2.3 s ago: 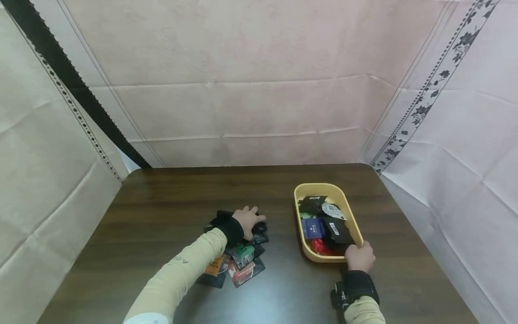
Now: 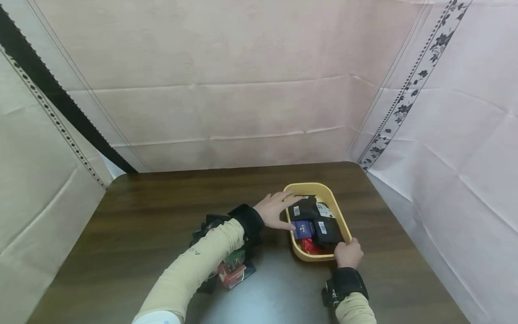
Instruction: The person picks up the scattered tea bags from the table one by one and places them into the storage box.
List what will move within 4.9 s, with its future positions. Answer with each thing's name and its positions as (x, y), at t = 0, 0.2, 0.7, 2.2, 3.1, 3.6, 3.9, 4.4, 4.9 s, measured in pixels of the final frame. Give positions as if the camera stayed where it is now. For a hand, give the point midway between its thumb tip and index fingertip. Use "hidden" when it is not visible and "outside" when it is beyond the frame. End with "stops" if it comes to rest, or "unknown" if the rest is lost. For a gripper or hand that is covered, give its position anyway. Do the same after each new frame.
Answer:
dark glossy tea bag: (247, 243) (247, 243) (247, 243) (256, 228) (288, 217) (304, 212) stops
left hand: (296, 212) (280, 216) (258, 236) (257, 225) (323, 222) (277, 220) (237, 225) (231, 242) (233, 235)

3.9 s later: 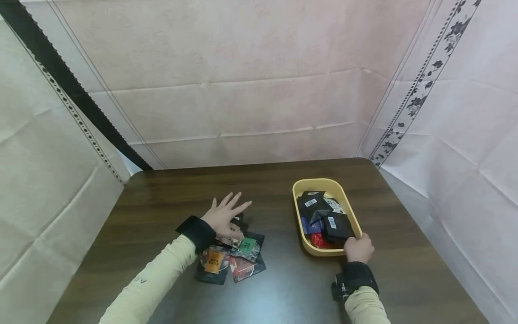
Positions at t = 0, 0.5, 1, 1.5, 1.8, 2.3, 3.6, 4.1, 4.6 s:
beige patterned tea bag: (231, 238) (235, 239) (236, 233) (234, 224) (254, 213) hidden (307, 198) stops
tea bag with green label: (248, 248) (248, 248) (248, 248) (248, 248) (248, 248) (248, 248) (276, 252) (280, 250) (283, 241)
left hand: (247, 220) (242, 236) (243, 230) (236, 216) (258, 210) (333, 209) (282, 254) (280, 256) (283, 243)

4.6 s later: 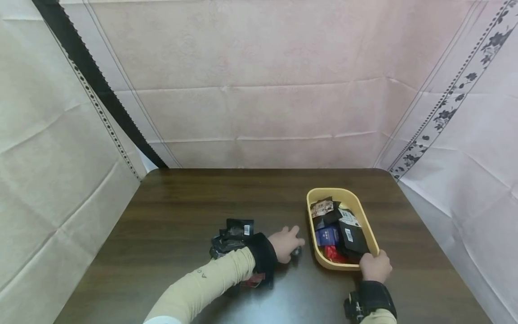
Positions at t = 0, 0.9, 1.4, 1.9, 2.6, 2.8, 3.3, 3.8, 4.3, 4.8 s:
tea bag with green label: (295, 250) (335, 245) stops
black tea bag with barcode: (240, 228) (240, 228) (240, 228) (243, 234) (253, 223) (272, 218) (340, 213) (350, 211) (342, 214) (342, 214)
left hand: (295, 252) (347, 248) (306, 241) (247, 230) (252, 224) (268, 221) (331, 215) (351, 215) (330, 209) (284, 237)

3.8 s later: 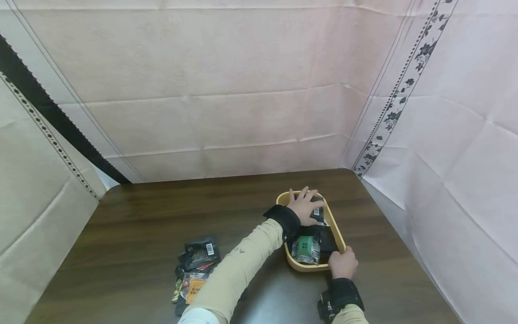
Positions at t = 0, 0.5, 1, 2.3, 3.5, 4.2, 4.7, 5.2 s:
black tea bag with red label: (225, 287) (225, 287) (225, 287) (252, 268) (291, 209) (287, 206) stops
left hand: (319, 214) (298, 211) (255, 243) (258, 264) (295, 209) (227, 221) (208, 246) (208, 254)

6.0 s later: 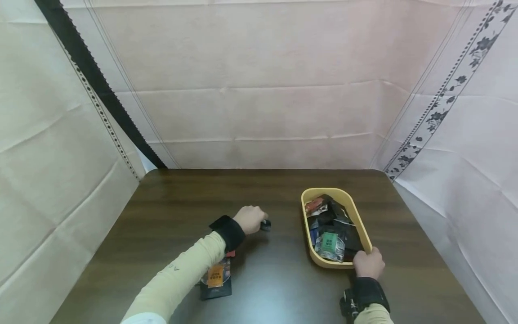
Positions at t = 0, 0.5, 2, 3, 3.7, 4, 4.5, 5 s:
dark gray tea bag with barcode: (264, 224) (340, 228) (325, 229) stops
small red tea bag: (230, 254) (230, 254) (226, 239) (296, 211) (327, 207) stops
small black tea bag: hidden (209, 248) (209, 248) (209, 248) (209, 248) (214, 248) (222, 248) (229, 248)
left hand: (260, 221) (331, 226) (225, 245) (292, 212) (332, 206) (310, 204) (255, 225) (231, 247)

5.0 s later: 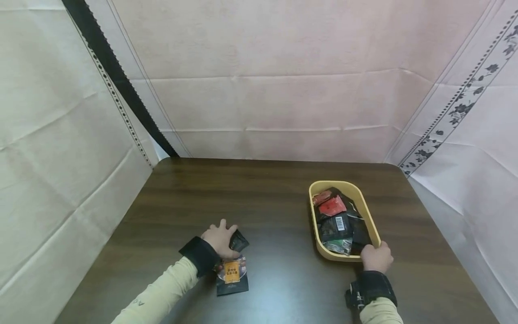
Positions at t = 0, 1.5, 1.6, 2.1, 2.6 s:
small black tea bag: (236, 241) (322, 205) (334, 204) (353, 210) (353, 211)
left hand: (238, 240) (322, 204) (333, 203) (356, 205) unknown

